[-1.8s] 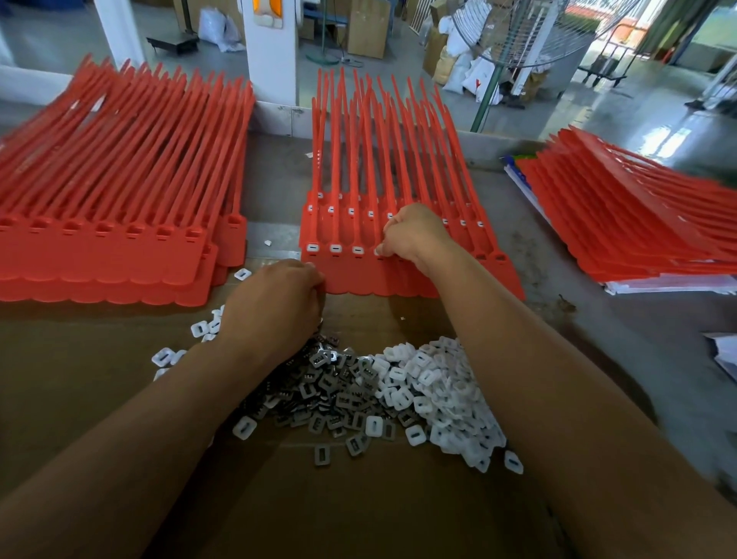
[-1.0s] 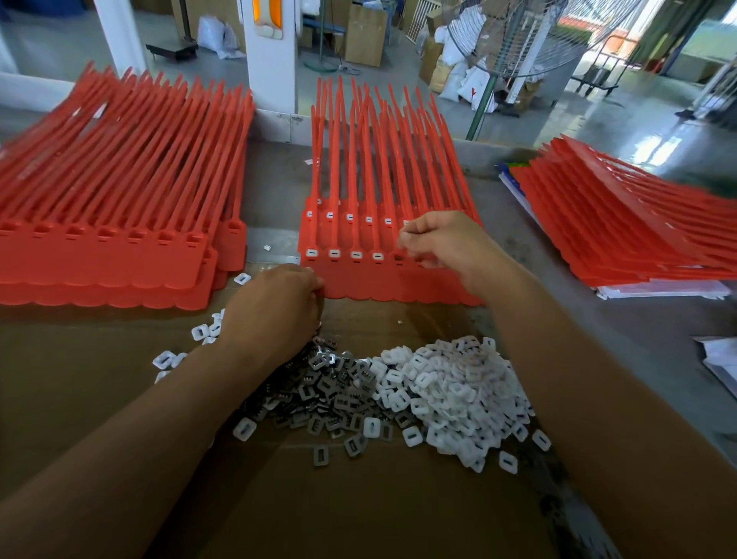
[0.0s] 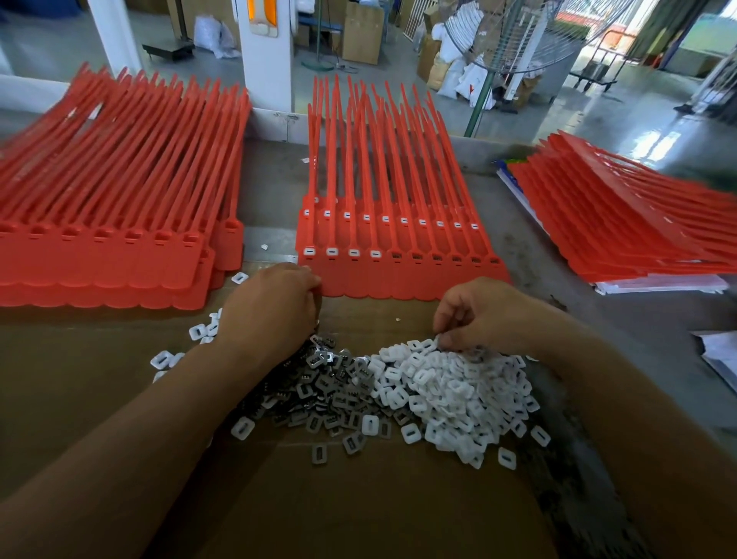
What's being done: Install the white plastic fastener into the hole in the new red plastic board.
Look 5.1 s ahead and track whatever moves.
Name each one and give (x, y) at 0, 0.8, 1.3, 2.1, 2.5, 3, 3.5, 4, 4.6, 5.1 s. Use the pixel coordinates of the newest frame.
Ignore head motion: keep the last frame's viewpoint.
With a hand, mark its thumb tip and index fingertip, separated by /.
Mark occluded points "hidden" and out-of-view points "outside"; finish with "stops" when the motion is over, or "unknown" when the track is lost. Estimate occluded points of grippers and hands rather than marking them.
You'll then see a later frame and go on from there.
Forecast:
white plastic fastener: (439, 340) (436, 333) (441, 312) (396, 250) stops
white plastic fastener: hidden hidden hidden hidden hidden hidden hidden hidden (430, 336) (429, 303)
right hand: (429, 346)/(432, 334) (431, 333)/(440, 331) (428, 299)/(425, 307) (394, 246)/(388, 244) (392, 254)/(389, 252) (396, 254)/(395, 240) (395, 251)/(396, 243) (419, 288)/(419, 284) (423, 345)/(413, 335) (423, 301)/(419, 304)

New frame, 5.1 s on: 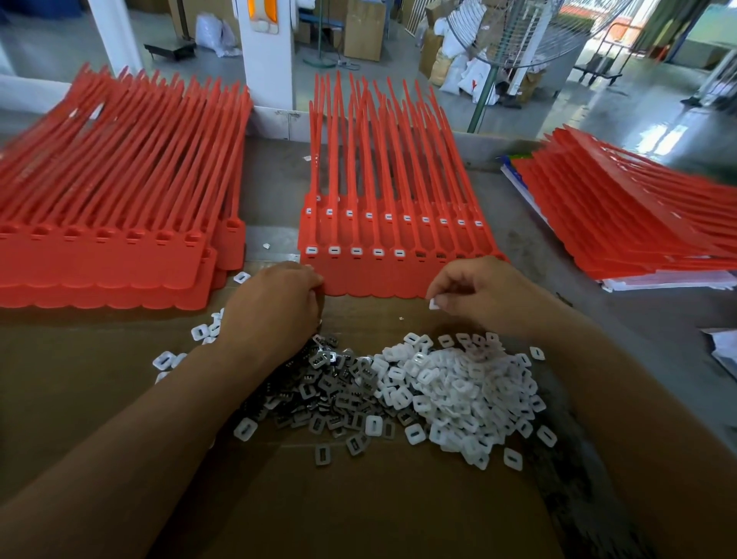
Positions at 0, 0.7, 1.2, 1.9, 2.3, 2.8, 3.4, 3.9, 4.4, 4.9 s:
white plastic fastener: (434, 303) (421, 254) stops
white plastic fastener: hidden hidden hidden hidden (445, 340) (444, 340) (446, 325) (452, 295) (454, 253) (440, 254)
right hand: (427, 300)/(423, 303) (420, 248)/(412, 247) (415, 254)/(409, 246) (420, 254)/(415, 244) (421, 244)/(416, 234) (438, 337)/(435, 330) (440, 324)/(443, 322) (441, 300)/(440, 288) (448, 251)/(443, 242) (438, 248)/(431, 245)

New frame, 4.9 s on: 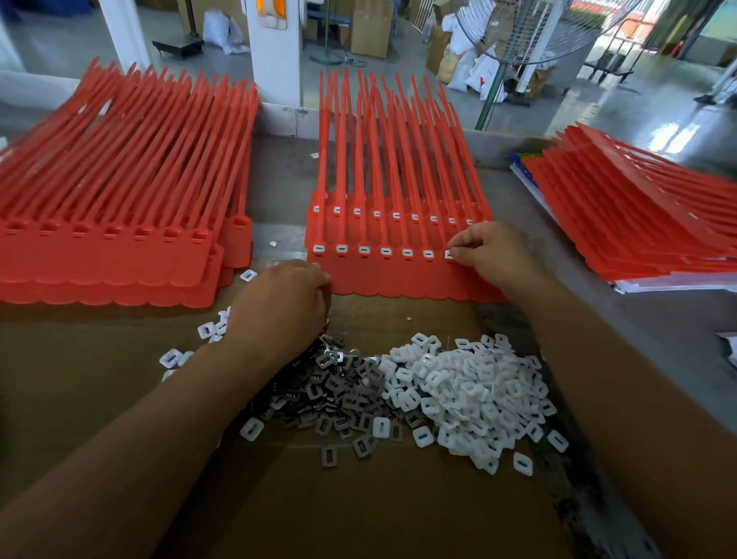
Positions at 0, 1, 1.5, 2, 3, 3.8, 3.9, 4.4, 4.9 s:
white plastic fastener: hidden hidden hidden hidden (428, 335) (480, 251) (474, 250) (469, 256) (468, 258)
right hand: (447, 247)/(440, 244) (441, 255)/(441, 251) (441, 258)/(447, 247) (453, 253)/(445, 247) (418, 328)/(407, 328) (477, 247)/(471, 241) (471, 246)/(466, 241) (465, 253)/(460, 250) (464, 258)/(463, 245)

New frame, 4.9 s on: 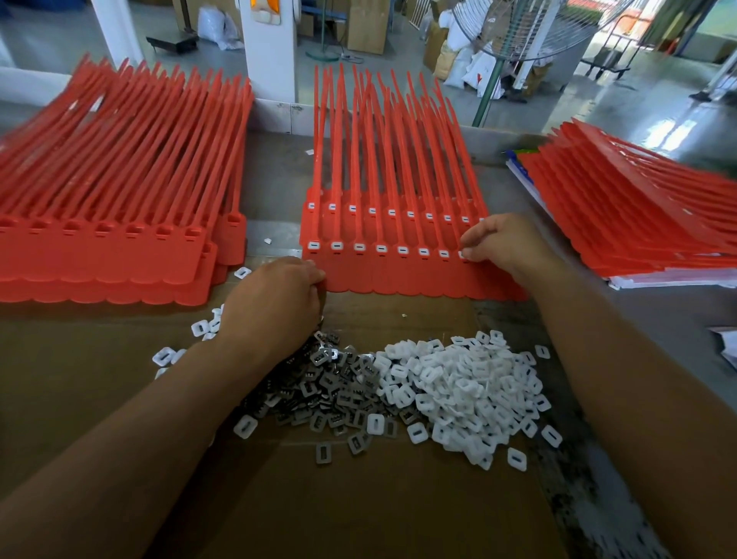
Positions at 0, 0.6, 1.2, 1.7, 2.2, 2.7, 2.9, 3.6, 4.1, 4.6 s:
white plastic fastener: hidden hidden hidden (456, 344) (456, 343) (467, 310) (471, 298) (486, 251) (483, 254) (481, 255)
right hand: (459, 255)/(458, 242) (459, 251)/(460, 242) (452, 339)/(450, 329) (448, 341)/(443, 339) (446, 337)/(448, 332) (453, 307)/(456, 302) (460, 305)/(456, 290) (486, 244)/(479, 237) (482, 247)/(475, 246) (478, 252)/(474, 250)

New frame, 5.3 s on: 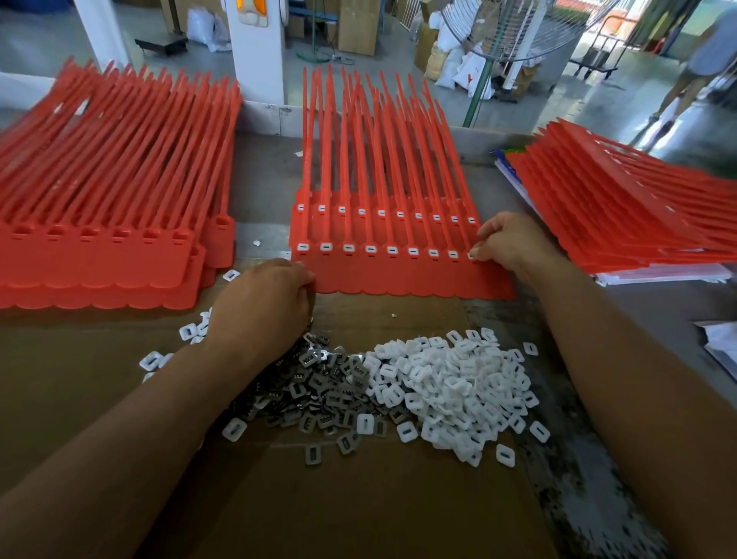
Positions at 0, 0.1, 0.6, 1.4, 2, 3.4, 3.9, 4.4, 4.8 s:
white plastic fastener: hidden hidden hidden (471, 338) (475, 332) (494, 256) stops
right hand: (466, 257)/(475, 238) (466, 255)/(476, 238) (473, 256)/(470, 248) (466, 348)/(459, 331) (468, 338)/(462, 326) (491, 252)/(487, 254) (488, 256)/(489, 251) (486, 257)/(488, 242) (488, 260)/(493, 246)

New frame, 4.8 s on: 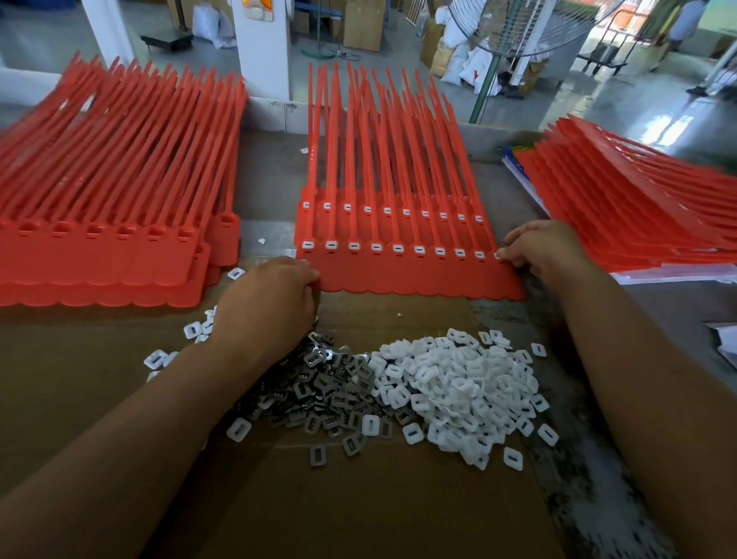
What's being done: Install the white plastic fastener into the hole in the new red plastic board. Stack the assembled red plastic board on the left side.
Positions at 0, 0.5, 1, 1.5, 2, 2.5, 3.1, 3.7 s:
red plastic seal board: (390, 226) (390, 226) (391, 227) (392, 224) (392, 224) (389, 210) (392, 211) (398, 185)
white plastic fastener: (377, 247) (377, 247) (376, 248) (377, 247) (377, 247) (373, 231) (376, 232) (372, 210)
white plastic fastener: (398, 248) (398, 248) (398, 249) (399, 249) (399, 247) (394, 232) (397, 235) (392, 210)
white plastic fastener: (419, 250) (419, 250) (419, 251) (421, 250) (420, 250) (415, 234) (417, 236) (414, 208)
white plastic fastener: (440, 251) (440, 251) (441, 253) (441, 252) (441, 250) (435, 235) (437, 238) (435, 207)
white plastic fastener: (459, 252) (459, 252) (460, 253) (462, 253) (462, 251) (455, 237) (457, 236) (457, 206)
white plastic fastener: (479, 254) (479, 254) (480, 255) (481, 255) (482, 253) (474, 238) (478, 229) (478, 206)
white plastic fastener: (497, 255) (497, 255) (499, 256) (501, 255) (502, 254) (493, 240) (500, 220) (501, 204)
left hand: (301, 278)/(314, 277) (300, 278)/(313, 277) (302, 277)/(315, 277) (302, 275)/(317, 275) (306, 273)/(321, 259) (313, 275)/(323, 264) (318, 278)/(325, 274) (318, 274)/(322, 263)
right hand: (494, 258)/(499, 244) (492, 254)/(496, 243) (493, 257)/(497, 245) (485, 267)/(490, 241) (391, 302)/(385, 279) (394, 264)/(399, 236) (486, 243)/(486, 227) (483, 226)/(484, 206)

